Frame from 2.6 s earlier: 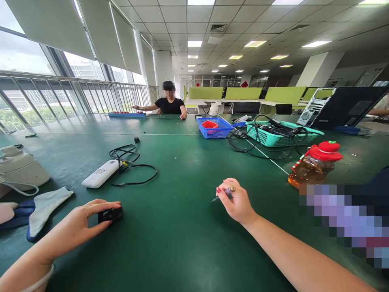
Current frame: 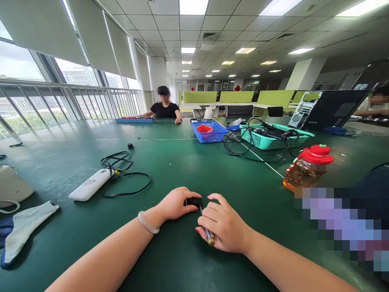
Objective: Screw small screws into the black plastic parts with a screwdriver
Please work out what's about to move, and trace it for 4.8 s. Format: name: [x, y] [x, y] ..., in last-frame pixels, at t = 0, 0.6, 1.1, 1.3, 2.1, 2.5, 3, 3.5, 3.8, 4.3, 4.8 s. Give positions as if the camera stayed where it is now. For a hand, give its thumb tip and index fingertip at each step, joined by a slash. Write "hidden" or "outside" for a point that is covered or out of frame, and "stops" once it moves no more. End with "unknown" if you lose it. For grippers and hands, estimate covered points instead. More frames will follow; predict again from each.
small screwdriver with clear handle: [206, 228] [209, 232] [211, 226] [211, 222] [206, 228] [204, 230] [203, 226] stops
right hand: [200, 226]/[202, 227] [199, 228]/[202, 228] [201, 224]/[204, 223] [201, 219]/[203, 219] [199, 226]/[201, 226] [198, 229]/[202, 229] [197, 225]/[199, 226] [198, 227]/[202, 229] [198, 224]/[200, 227] stops

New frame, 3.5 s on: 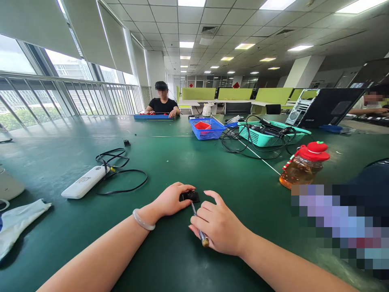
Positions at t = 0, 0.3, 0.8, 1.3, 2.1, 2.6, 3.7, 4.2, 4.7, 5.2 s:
small screwdriver with clear handle: [199, 225] [201, 224] [200, 225] [201, 223] [200, 229] [196, 234] [195, 229] [211, 196] [207, 212] [210, 205]
right hand: [193, 224]/[197, 226] [194, 222]/[196, 224] [194, 223]/[197, 225] [197, 221]/[196, 223] [197, 226]/[198, 227] [198, 229]/[198, 233] [196, 231]/[196, 232] [211, 194]/[207, 196] [204, 213]/[201, 214] [207, 204]/[203, 206]

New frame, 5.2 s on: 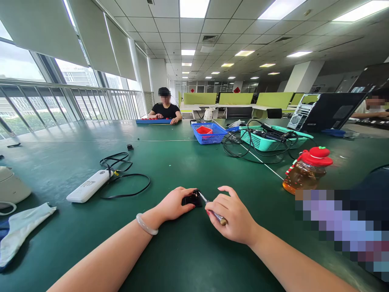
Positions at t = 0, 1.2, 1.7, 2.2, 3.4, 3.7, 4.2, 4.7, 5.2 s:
small screwdriver with clear handle: [214, 211] [219, 195] [220, 194] [221, 206] [217, 203] [215, 205] [213, 208] [209, 210] [211, 213]
small black insert with metal contacts: [196, 193] [196, 192] [200, 192] [205, 196] stops
right hand: [211, 209]/[207, 212] [214, 192]/[212, 196] [216, 192]/[213, 197] [216, 202]/[214, 207] [212, 199]/[210, 207] [210, 202]/[209, 206] [210, 207]/[210, 212] [204, 210]/[204, 215] [206, 213]/[206, 215]

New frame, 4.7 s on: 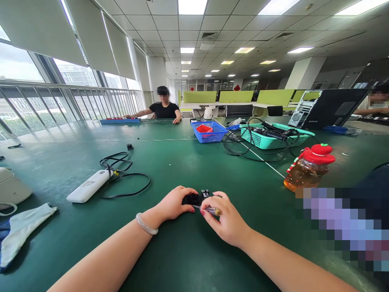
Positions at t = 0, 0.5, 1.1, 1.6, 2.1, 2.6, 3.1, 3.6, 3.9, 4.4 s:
small screwdriver with clear handle: [208, 209] [211, 212] [211, 201] [206, 208] [212, 200] [243, 178] [224, 194] [225, 196] [224, 198] [222, 200]
black plastic housing: [192, 200] [191, 200] [194, 199] [193, 192] [191, 195] [191, 195] [192, 196] [186, 195] [183, 195] [145, 228]
small black insert with metal contacts: [205, 193] [205, 193] [205, 193] [205, 193] [205, 193] [205, 193] [205, 195] [201, 201] [200, 203] hidden
left hand: [194, 209]/[198, 195] [194, 209]/[198, 195] [196, 204]/[203, 195] [187, 194]/[197, 186] [178, 191]/[186, 184] [182, 188]/[184, 187] [196, 205]/[200, 188] [206, 211]/[204, 192] [204, 208]/[203, 201] [148, 233]/[153, 228]
right hand: [204, 209]/[204, 213] [206, 212]/[206, 214] [206, 201]/[205, 205] [204, 211]/[200, 209] [214, 211]/[205, 209] [240, 176]/[238, 177] [222, 190]/[220, 196] [224, 192]/[222, 197] [221, 194]/[220, 200] [219, 196]/[219, 202]

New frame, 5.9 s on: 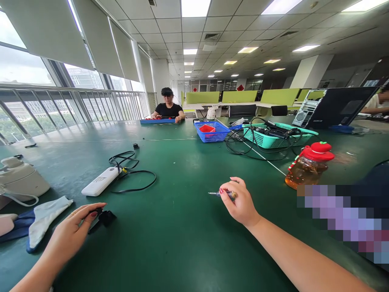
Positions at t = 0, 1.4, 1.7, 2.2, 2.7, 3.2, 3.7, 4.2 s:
left hand: [97, 211]/[104, 206] [106, 216]/[112, 207] [106, 215]/[111, 208] [104, 215]/[110, 208] [103, 215]/[109, 207] [104, 215]/[111, 208] [106, 217]/[115, 209] [109, 220]/[117, 207]

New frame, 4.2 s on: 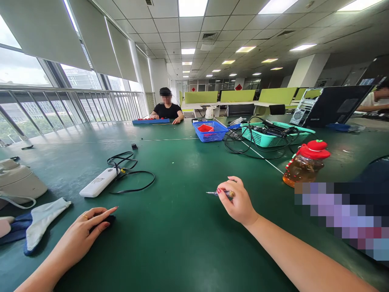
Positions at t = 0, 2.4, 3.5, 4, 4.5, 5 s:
small screwdriver with clear handle: [222, 193] [241, 179] [236, 182] [235, 182] [233, 182] [241, 177]
right hand: [220, 189]/[219, 195] [249, 171]/[249, 175] [244, 170]/[245, 176] [244, 168]/[245, 175] [242, 166]/[243, 175] [250, 167]/[248, 174]

